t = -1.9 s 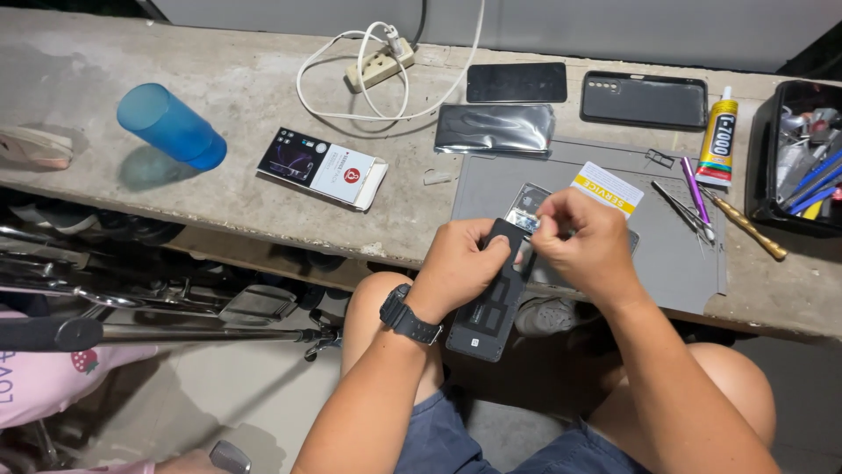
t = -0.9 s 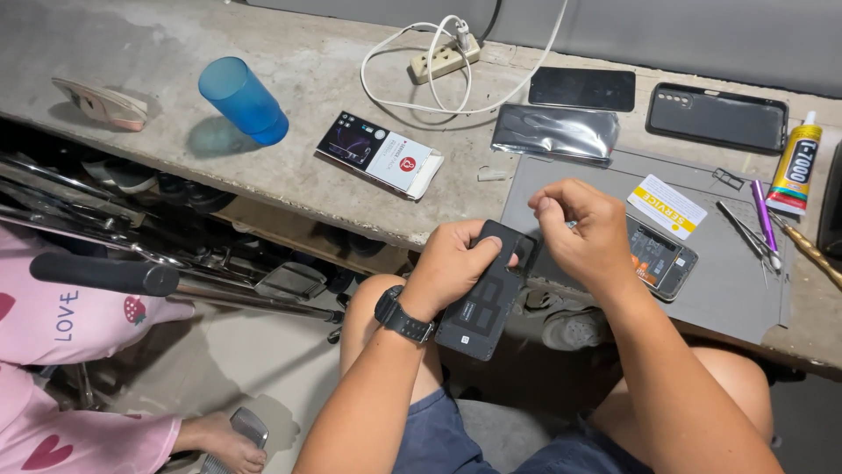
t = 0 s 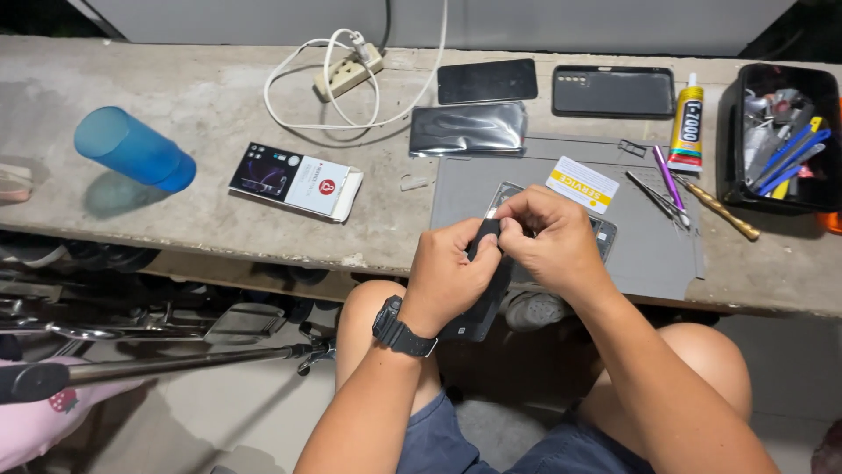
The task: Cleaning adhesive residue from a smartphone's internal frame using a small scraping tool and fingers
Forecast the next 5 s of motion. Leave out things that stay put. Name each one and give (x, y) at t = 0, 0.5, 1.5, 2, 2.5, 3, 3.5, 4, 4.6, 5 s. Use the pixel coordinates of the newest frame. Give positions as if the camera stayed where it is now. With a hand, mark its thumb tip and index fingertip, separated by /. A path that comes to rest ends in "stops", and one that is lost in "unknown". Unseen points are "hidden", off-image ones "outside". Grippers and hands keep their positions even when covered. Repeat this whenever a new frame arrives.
black phone back cover: (482, 282) (502, 289) (498, 288) (500, 284) (498, 288) (499, 289) (484, 288) (434, 292) (432, 274) (475, 281)
left hand: (484, 236)/(502, 240) (509, 241)/(517, 255) (509, 241)/(517, 254) (510, 236)/(519, 253) (508, 240)/(516, 253) (510, 241)/(519, 253) (488, 237)/(501, 245) (437, 240)/(450, 250) (420, 223)/(433, 224) (468, 225)/(477, 213)
right hand: (508, 222)/(500, 221) (533, 229)/(524, 227) (535, 228)/(526, 228) (540, 227)/(523, 222) (535, 230)/(523, 228) (531, 229)/(528, 228) (540, 190)/(539, 201) (462, 194)/(463, 136) (469, 200)/(454, 196) (504, 203)/(490, 200)

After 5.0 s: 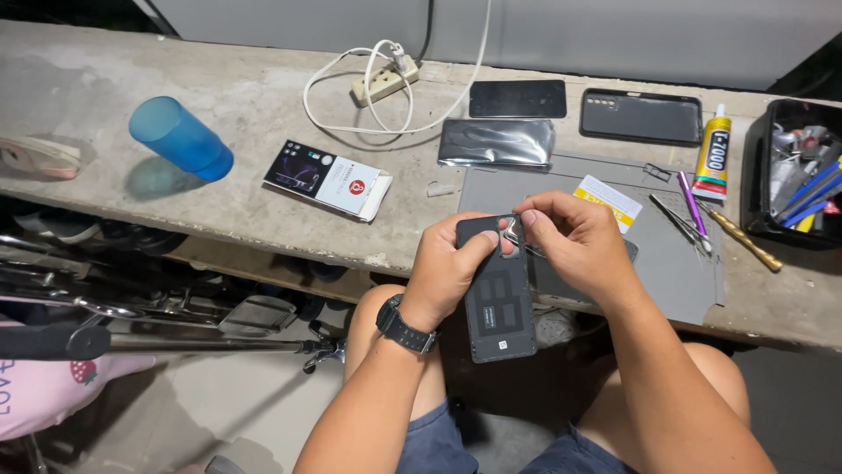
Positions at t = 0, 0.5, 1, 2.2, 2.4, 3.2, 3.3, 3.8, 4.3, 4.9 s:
black phone back cover: (496, 288) (529, 298) (526, 299) (506, 297) (495, 296) (517, 289) (521, 287) (550, 292) (550, 292) (540, 296)
left hand: (494, 234)/(503, 222) (546, 255)/(555, 248) (545, 263)/(556, 257) (514, 250)/(523, 251) (505, 252)/(516, 250) (519, 240)/(530, 232) (522, 239)/(536, 230) (545, 252)/(545, 240) (545, 250)/(541, 241) (526, 255)/(525, 245)
right hand: (530, 215)/(517, 211) (566, 239)/(557, 237) (563, 250)/(557, 247) (528, 233)/(520, 230) (522, 239)/(515, 234) (544, 224)/(534, 212) (548, 224)/(540, 212) (559, 233)/(559, 218) (557, 232)/(558, 221) (544, 236)/(543, 228)

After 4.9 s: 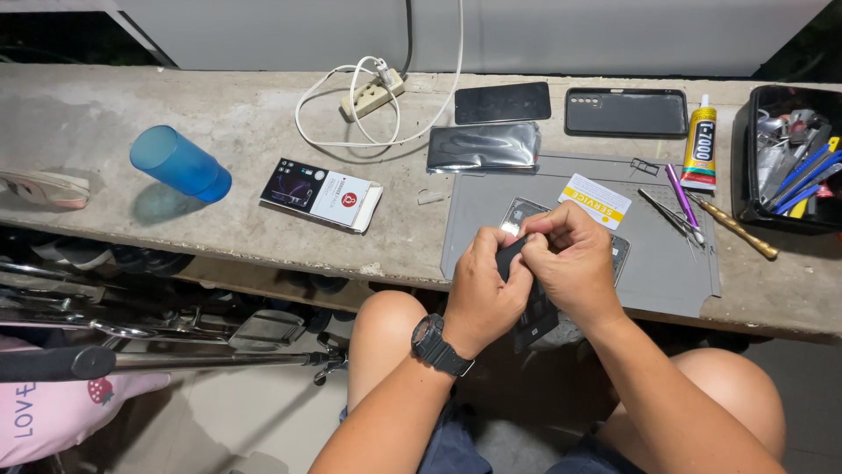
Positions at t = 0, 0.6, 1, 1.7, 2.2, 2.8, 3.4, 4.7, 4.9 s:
black phone back cover: (531, 298) (525, 294) (526, 293) (494, 256) (470, 239) (460, 214) (509, 214) (463, 218) (463, 222)
left hand: (514, 258)/(513, 248) (514, 253)/(509, 247) (515, 249)/(510, 240) (478, 217)/(476, 210) (467, 214)/(469, 195) (497, 222)/(496, 220) (519, 244)/(521, 242) (476, 251)/(471, 280) (480, 252)/(473, 272)
right hand: (533, 238)/(531, 230) (524, 230)/(529, 218) (538, 225)/(533, 215) (527, 239)/(521, 227) (532, 241)/(519, 238) (530, 242)/(523, 237) (541, 247)/(540, 248) (509, 246)/(514, 261) (507, 248)/(513, 259)

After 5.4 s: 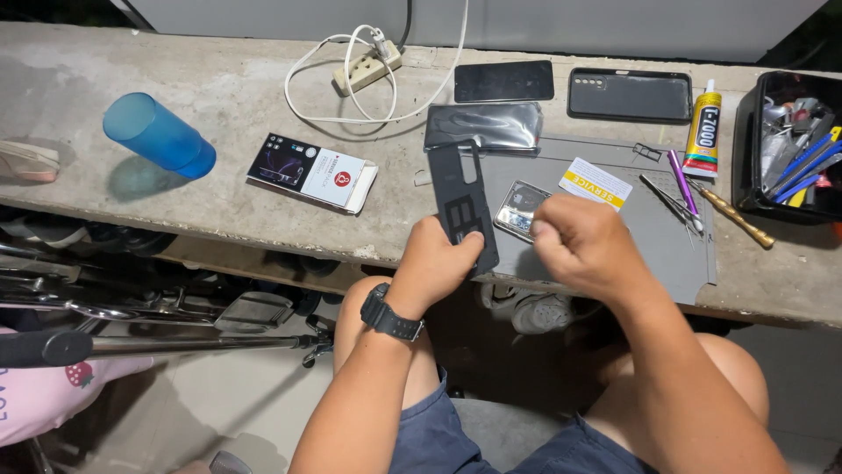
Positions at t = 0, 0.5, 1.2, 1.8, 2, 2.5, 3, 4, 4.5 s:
black phone back cover: (463, 208) (375, 182) (436, 184) (502, 176) (512, 177) (504, 173) (518, 186) stops
opened smartphone with exposed internals: (559, 228) (559, 228) (560, 234) (610, 229) (617, 230) stops
left hand: (474, 238)/(470, 249) (410, 198)/(398, 185) (475, 193)/(467, 182) (490, 219)/(492, 198) (490, 209)/(492, 189) (490, 226)/(495, 230) (497, 234)/(512, 233) (499, 236)/(510, 243) (497, 233)/(512, 241)
right hand: (538, 225)/(541, 238) (512, 233)/(500, 184) (522, 245)/(523, 205) (568, 216)/(560, 203) (532, 232)/(523, 210) (506, 221)/(503, 211) (515, 230)/(516, 233) (524, 229)/(531, 235) (526, 229)/(533, 231)

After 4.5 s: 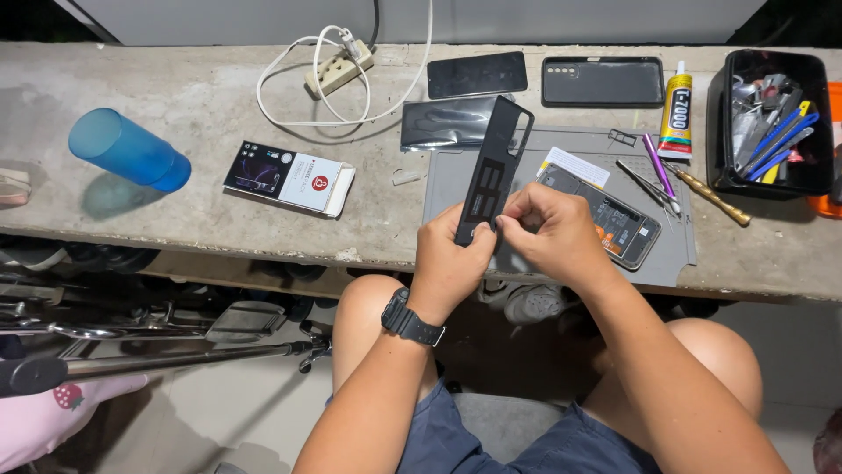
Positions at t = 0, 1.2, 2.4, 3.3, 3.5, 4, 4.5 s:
black phone back cover: (495, 172) (470, 172) (477, 180) (465, 175) stops
left hand: (478, 227)/(492, 234) (460, 223)/(473, 228) (471, 228)/(472, 226) (458, 227)/(459, 236) (458, 224)/(458, 234) (462, 221)/(462, 233) (461, 217)/(468, 227)
right hand: (506, 221)/(512, 222) (494, 216)/(493, 202) (487, 230)/(480, 206) (509, 218)/(487, 219) (495, 222)/(482, 220) (491, 217)/(489, 214) (493, 211)/(493, 216)

